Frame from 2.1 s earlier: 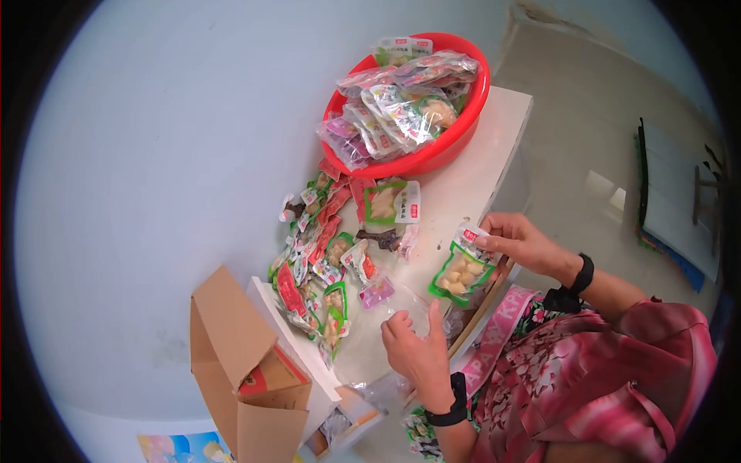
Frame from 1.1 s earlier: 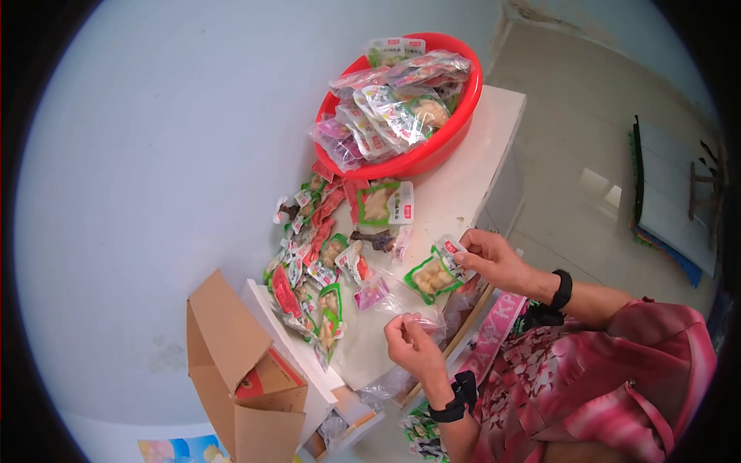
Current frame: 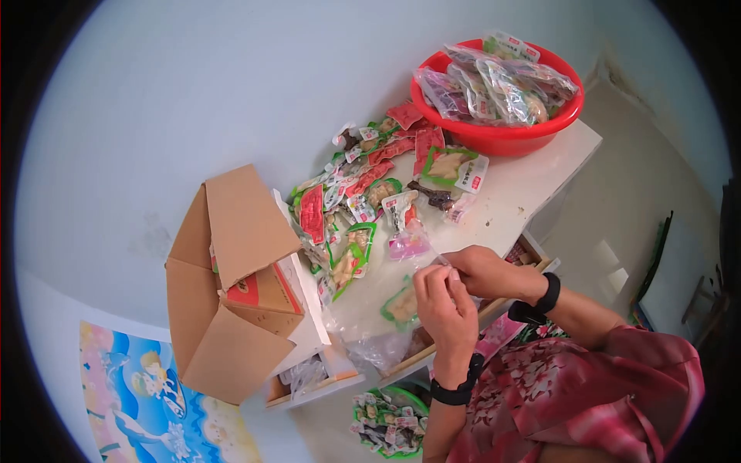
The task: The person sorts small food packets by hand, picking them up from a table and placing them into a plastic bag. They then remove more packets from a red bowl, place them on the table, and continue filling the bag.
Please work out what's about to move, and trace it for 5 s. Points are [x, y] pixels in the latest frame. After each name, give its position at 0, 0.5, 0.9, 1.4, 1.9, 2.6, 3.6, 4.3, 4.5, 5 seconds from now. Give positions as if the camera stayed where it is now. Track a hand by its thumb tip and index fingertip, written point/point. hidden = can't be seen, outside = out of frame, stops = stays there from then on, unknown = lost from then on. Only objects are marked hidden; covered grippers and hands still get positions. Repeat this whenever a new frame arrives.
green-edged snack packet: [406, 302] [396, 309] [396, 307] [396, 307] [396, 307] [396, 307] [396, 305] [408, 314] [406, 317] [429, 300]
green-edged snack packet: [381, 193] [381, 193] [381, 193] [376, 199] [401, 154] [466, 236] [479, 239] [399, 271] [400, 277] [393, 283]
clear zip plastic bag: [388, 303] [380, 302] [369, 300] [370, 305] [378, 303] [395, 297] [412, 287] [397, 298] stops
white and purple snack packet: [405, 223] [405, 223] [405, 223] [405, 223] [405, 223] [405, 223] [405, 223] [405, 223] [405, 223] [423, 226]
left hand: [454, 274]/[451, 269] [434, 287]/[429, 283] [437, 290]/[435, 288] [434, 291]/[433, 289] [440, 291]/[435, 287] [446, 287]/[438, 283] [440, 288]/[434, 286] [459, 269]/[455, 260] [450, 274]/[448, 266] [416, 289]/[414, 283]
right hand: [449, 283]/[442, 272] [423, 221]/[418, 218] [387, 214]/[366, 200] [383, 209]/[375, 194] [406, 157]/[397, 145] [481, 237]/[474, 203] [512, 214]/[502, 213] [438, 271]/[422, 272] [437, 275]/[429, 277] [443, 249]/[427, 250]

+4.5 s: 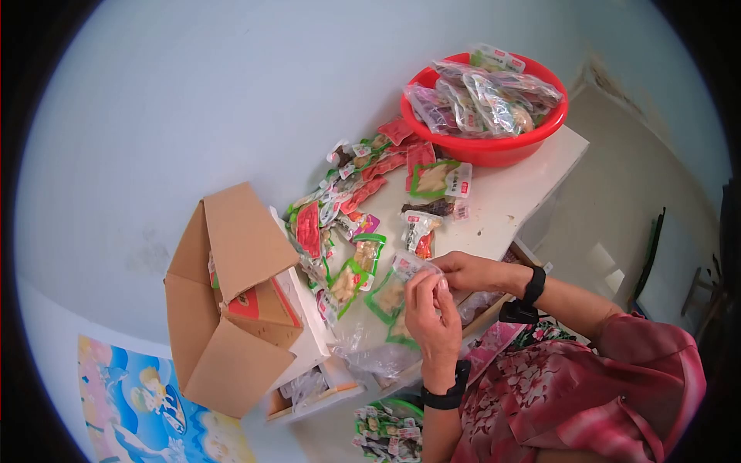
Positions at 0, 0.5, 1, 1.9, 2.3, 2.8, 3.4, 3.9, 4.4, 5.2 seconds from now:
green-edged snack packet: [402, 326] [424, 309] hidden hidden hidden hidden hidden hidden [442, 286] [442, 286]
green-edged snack packet: [395, 288] [389, 295] [394, 280] [399, 277] [403, 275] [418, 260] [416, 272] [404, 272] hidden hidden
green-edged snack packet: [367, 255] [367, 255] [367, 255] [360, 226] [485, 236] [476, 232] [456, 235] [419, 261] stops
clear zip plastic bag: [389, 313] [390, 308] [385, 300] [380, 303] [398, 294] [422, 274] [420, 274] [409, 271] [425, 274] [425, 274]
white and purple snack packet: [420, 237] [417, 238] [394, 207] stops
left hand: [443, 282]/[440, 275] [411, 299]/[409, 293] [432, 285]/[427, 279] [438, 289]/[433, 286] [442, 280]/[438, 276] [451, 270]/[448, 267] [466, 266]/[461, 259] [461, 264]/[453, 259] [367, 251]/[362, 244] [318, 274]/[304, 265]
right hand: [431, 285]/[423, 287] [436, 259]/[421, 261] [394, 249]/[378, 243] [367, 237]/[359, 217] [482, 219]/[484, 219] [500, 213]/[499, 213] [473, 225]/[474, 222] [449, 250]/[444, 230] [472, 233]/[471, 225] [473, 241]/[468, 231]

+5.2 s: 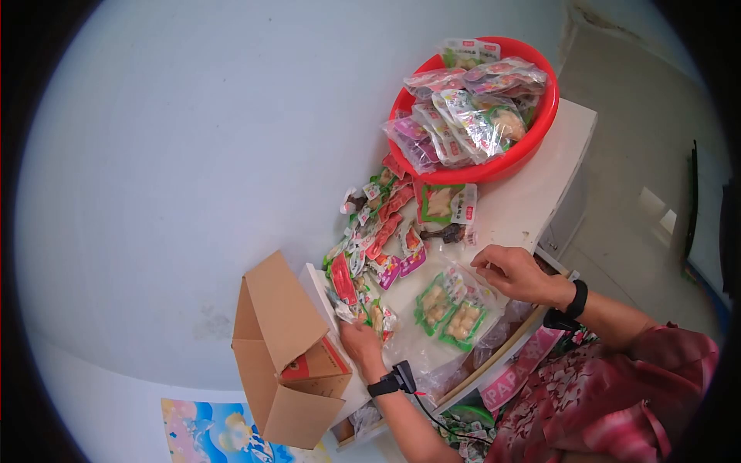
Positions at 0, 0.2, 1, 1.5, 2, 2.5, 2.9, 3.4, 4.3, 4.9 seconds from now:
green-edged snack packet: [465, 318] [465, 318] [465, 318] [465, 318] [465, 318] [465, 318] [465, 318] [465, 318] [465, 318] [448, 328]
green-edged snack packet: hidden hidden [359, 299] [351, 300] [382, 308] [518, 322] [518, 331] [513, 322] [523, 265] [491, 277]
blue and white snack packet: [345, 310] [334, 281] [368, 251] stops
left hand: [357, 321]/[345, 315] [345, 291]/[344, 288] [369, 307]/[347, 304] [359, 304]/[332, 302] [401, 321]/[383, 310] [495, 337]/[484, 319] [492, 355]/[490, 335] [494, 352]/[481, 345] [480, 343]/[464, 338] [481, 301]/[476, 301]
right hand: [485, 274]/[478, 265] [482, 278]/[477, 271] [482, 280]/[477, 273] [483, 281]/[479, 276] [482, 276]/[480, 271] [504, 318]/[486, 297] [521, 316]/[502, 297] [517, 330]/[505, 307] [537, 266]/[533, 253] [505, 278]/[499, 272]

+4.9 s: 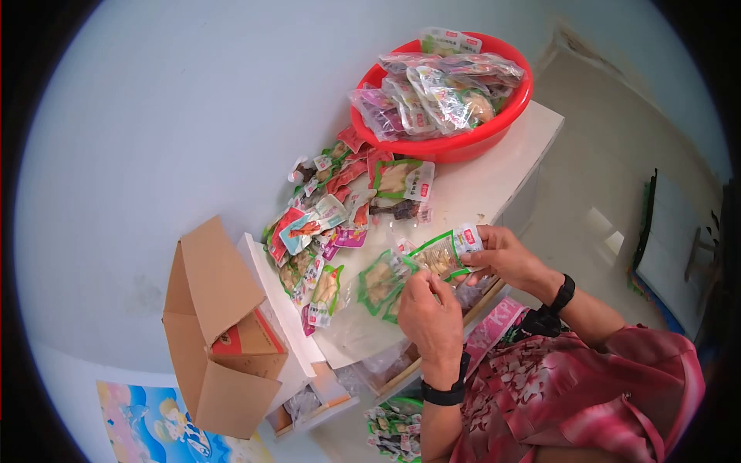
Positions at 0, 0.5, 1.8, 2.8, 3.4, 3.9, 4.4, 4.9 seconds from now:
green-edged snack packet: [396, 307] [398, 313] [411, 303] hidden hidden hidden hidden hidden
green-edged snack packet: [381, 279] [372, 290] [373, 280] [366, 284] [375, 282] [376, 279] [372, 283] hidden
green-edged snack packet: [446, 253] [425, 278] [441, 271] [414, 280] [386, 317] [391, 316] [383, 320] [334, 321]
clear zip plastic bag: [387, 289] [383, 299] [395, 289] [385, 292] [382, 297] [385, 295] [383, 297] [310, 290]
left hand: [435, 277]/[429, 276] [444, 274]/[438, 272] [389, 291]/[382, 296] [423, 274]/[395, 275] [434, 283]/[421, 277] [455, 310]/[437, 288] [421, 321]/[417, 309] [246, 349]/[251, 333]
right hand: [462, 254]/[454, 249] [452, 282]/[445, 278] [462, 263]/[456, 262] [432, 275]/[442, 288] [435, 290]/[436, 285] [420, 243]/[403, 225] [422, 242]/[412, 240] [276, 232]/[280, 222]

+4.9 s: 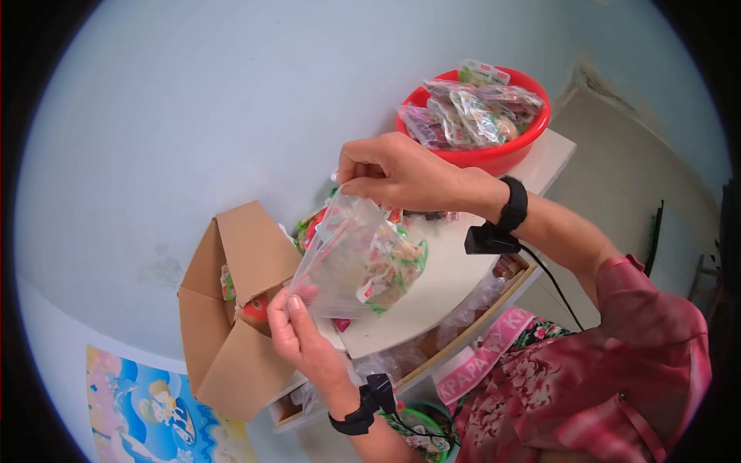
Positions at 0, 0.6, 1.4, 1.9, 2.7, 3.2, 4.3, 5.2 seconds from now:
green-edged snack packet: [386, 275] [402, 291] [398, 304] [410, 324] [397, 329] [407, 321] [413, 303] [420, 297]
clear zip plastic bag: [359, 257] [377, 272] [359, 292] [367, 319] [394, 294] [383, 290] [402, 260] [407, 265]
left hand: [292, 298]/[298, 286] [420, 304]/[365, 290] [407, 338]/[387, 312] [413, 337]/[396, 317] [413, 312]/[391, 303] [416, 302]/[390, 297] [437, 300]/[409, 280] [431, 299]/[401, 281]
right hand: [352, 188]/[355, 182] [374, 211]/[379, 207] [419, 281]/[401, 266] [418, 292]/[397, 280] [419, 291]/[397, 253] [442, 316]/[429, 281] [449, 273]/[431, 262] [442, 261]/[413, 222]

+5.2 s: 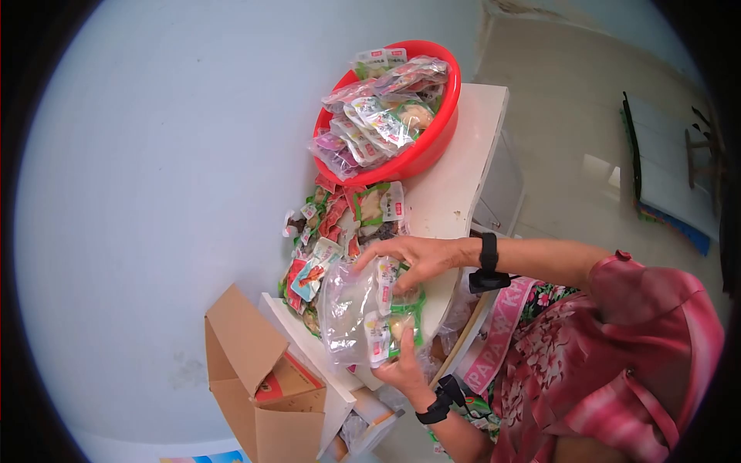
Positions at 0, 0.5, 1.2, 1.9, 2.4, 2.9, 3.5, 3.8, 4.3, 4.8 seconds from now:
green-edged snack packet: [393, 335] [396, 340] [395, 333] hidden hidden hidden [376, 355] [375, 359] [369, 352] [381, 345]
clear zip plastic bag: [368, 310] [371, 317] [376, 310] [384, 334] [384, 353] [371, 341] [359, 340] [355, 343] [338, 323] [360, 320]
left hand: [407, 328]/[374, 320] [411, 325]/[372, 321] [412, 323]/[377, 317] [408, 330]/[382, 316] [406, 324]/[387, 317] [413, 327]/[388, 317] [402, 335]/[381, 325] [406, 340]/[383, 328] [385, 335]/[359, 332] [401, 334]/[373, 323]
right hand: [397, 298]/[355, 271] [409, 307]/[353, 272] [374, 299]/[322, 248] [380, 320]/[312, 349] [371, 353]/[358, 361] [357, 345]/[338, 327] [337, 336]/[321, 335] [325, 348]/[316, 341] [372, 314]/[331, 265] [390, 314]/[371, 300]

